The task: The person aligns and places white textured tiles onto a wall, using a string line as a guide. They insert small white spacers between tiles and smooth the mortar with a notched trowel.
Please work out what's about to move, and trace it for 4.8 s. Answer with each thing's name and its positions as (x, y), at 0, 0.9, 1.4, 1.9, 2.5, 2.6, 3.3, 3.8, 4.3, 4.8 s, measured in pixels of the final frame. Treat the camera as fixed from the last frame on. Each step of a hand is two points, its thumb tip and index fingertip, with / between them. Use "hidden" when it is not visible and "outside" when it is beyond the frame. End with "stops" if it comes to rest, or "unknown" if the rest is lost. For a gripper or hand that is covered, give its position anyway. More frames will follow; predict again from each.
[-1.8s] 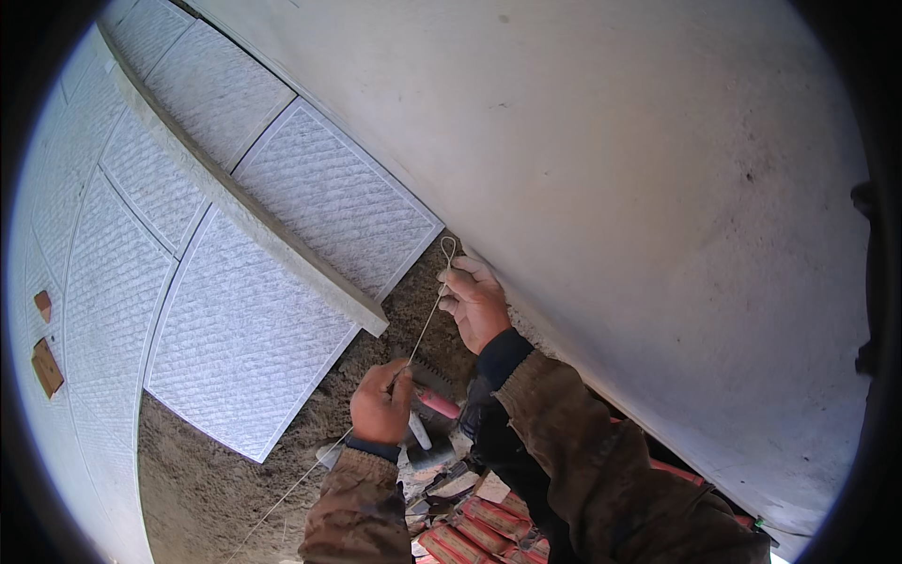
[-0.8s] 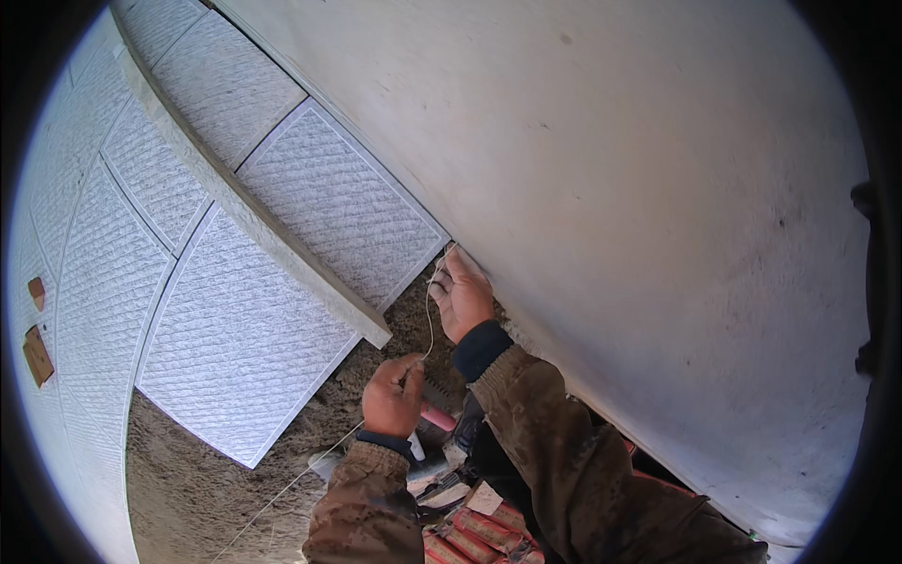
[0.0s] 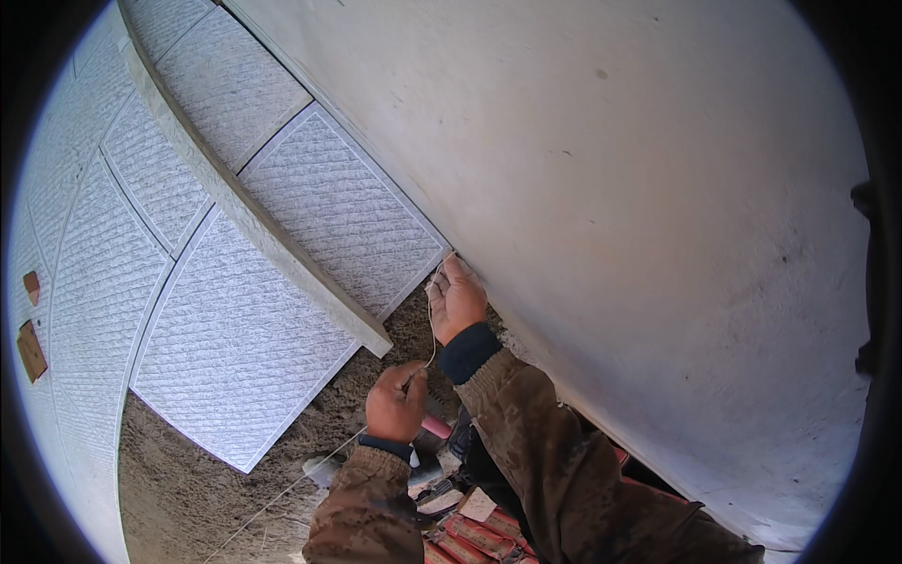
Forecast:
white string line: (427, 365) (431, 365) (430, 362) (429, 361) (425, 360) (415, 360) (367, 354) (364, 354) (362, 353) (358, 359)
right hand: (453, 254)/(451, 259) (455, 256)/(447, 256) (455, 251)/(444, 250) (452, 254)/(446, 253) (448, 252)/(440, 250) stops

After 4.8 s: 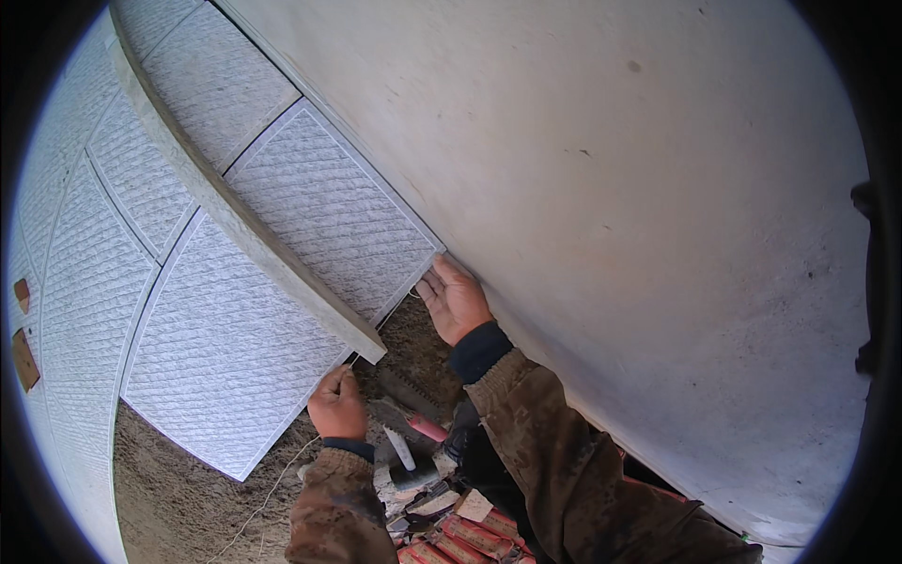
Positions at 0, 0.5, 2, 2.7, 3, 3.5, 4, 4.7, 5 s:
white string line: (351, 364) (347, 368) (241, 490) (242, 486) (243, 485) (245, 483) (235, 481) stops
left hand: (346, 373)/(347, 370) (342, 379)/(341, 375) (362, 540)/(353, 526) (449, 559)/(445, 542) (452, 558)/(445, 537) (451, 556)/(445, 534) (454, 520)/(446, 507) outside outside
right hand: (438, 256)/(430, 247) (425, 267)/(417, 272) (417, 276)/(422, 284) (426, 270)/(429, 278) (428, 267)/(434, 276) (428, 265)/(436, 271) (480, 361)/(485, 366) (577, 514)/(576, 513) (597, 544)/(596, 538)

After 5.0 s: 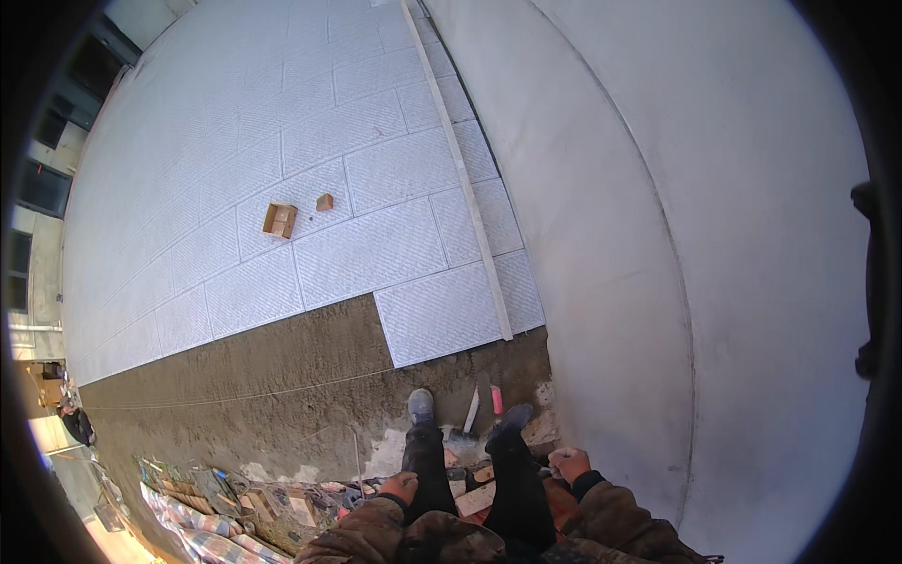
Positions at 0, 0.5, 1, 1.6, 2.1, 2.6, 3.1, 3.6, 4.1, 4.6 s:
left hand: (416, 479)/(414, 475) (406, 462)/(405, 458) (405, 462)/(406, 459) (404, 457)/(402, 453) (389, 474)/(390, 471) (357, 484)/(361, 485) (364, 502)/(369, 500) (296, 502)/(302, 501) (306, 497)/(312, 498) (311, 485)/(317, 484)
right hand: (550, 456)/(550, 458) (567, 456)/(568, 457) (574, 460)/(573, 462) (577, 453)/(579, 455) (590, 436)/(591, 438) (625, 411)/(630, 407) (667, 395)/(664, 399) (756, 396)/(745, 410) (759, 396)/(747, 413) (703, 390)/(691, 404)

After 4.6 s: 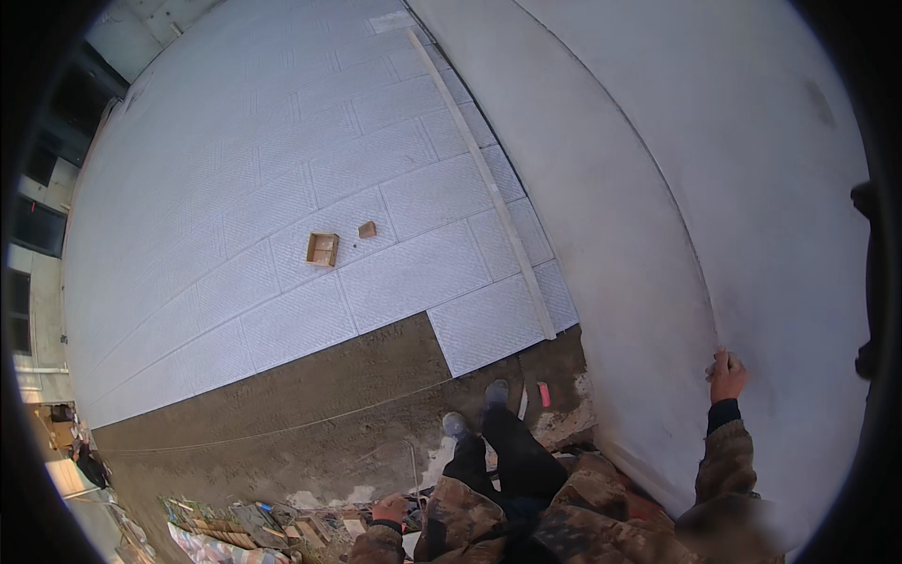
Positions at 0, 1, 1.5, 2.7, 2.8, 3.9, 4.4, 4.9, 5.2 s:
small cardboard box of spacers: (323, 250) (323, 250) (323, 250) (325, 250) (325, 250) (373, 301) (382, 298) stops
left hand: (399, 497)/(402, 495) (409, 497)/(406, 492) (393, 488)/(390, 484) (374, 453)/(372, 450) (373, 451)/(371, 449) (378, 481)/(378, 481) (380, 461)/(379, 460) (380, 442)/(379, 440) (381, 449)/(379, 447)
right hand: (723, 347)/(715, 360) (459, 362)/(464, 356) (352, 287)/(353, 271) (339, 269)/(339, 257) (339, 268)/(339, 257) (397, 309)/(396, 308) (390, 300)/(391, 299) (391, 298)/(392, 298) (384, 296)/(384, 294)

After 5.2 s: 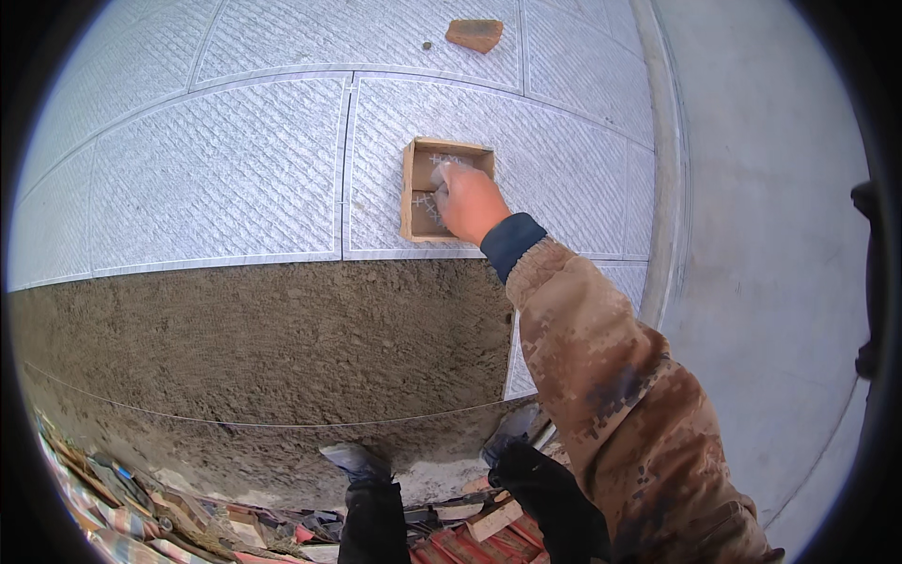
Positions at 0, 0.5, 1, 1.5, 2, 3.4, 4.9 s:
white cross tile spacer: (435, 188) (548, 269) (545, 258) (544, 256) hidden hidden hidden
white cross tile spacer: hidden hidden hidden hidden (545, 218) (434, 182) hidden
left hand: (371, 556)/(364, 550) outside outside outside (350, 472)/(358, 461) (367, 483)/(365, 475) outside
right hand: (445, 187)/(444, 182) (553, 271)/(549, 264) (545, 259)/(551, 249) (542, 258)/(550, 250) (517, 211)/(516, 203) (443, 187)/(448, 189) (679, 526)/(672, 525)

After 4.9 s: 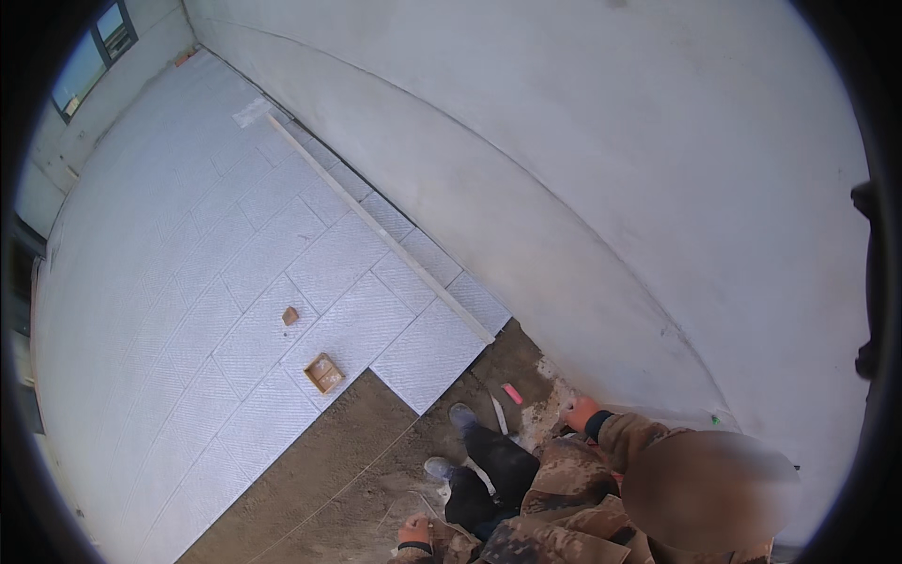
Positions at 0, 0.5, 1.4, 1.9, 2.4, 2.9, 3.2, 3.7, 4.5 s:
white cross tile spacer: hidden hidden (583, 384) (569, 343) (523, 313) (477, 284) (468, 273) stops
left hand: (422, 517)/(422, 517) (423, 550)/(423, 551) (422, 546)/(427, 543) (471, 522)/(474, 522) (513, 457)/(510, 457) (521, 439)/(522, 439) (515, 414)/(518, 416) (511, 404)/(513, 405) (486, 408)/(488, 408)
right hand: (563, 413)/(565, 415) (564, 414)/(567, 418) (586, 385)/(589, 387) (573, 346)/(576, 346) (520, 312)/(525, 312) (474, 284)/(477, 285) (464, 276)/(468, 277) (462, 276)/(466, 275) (499, 309)/(500, 312)

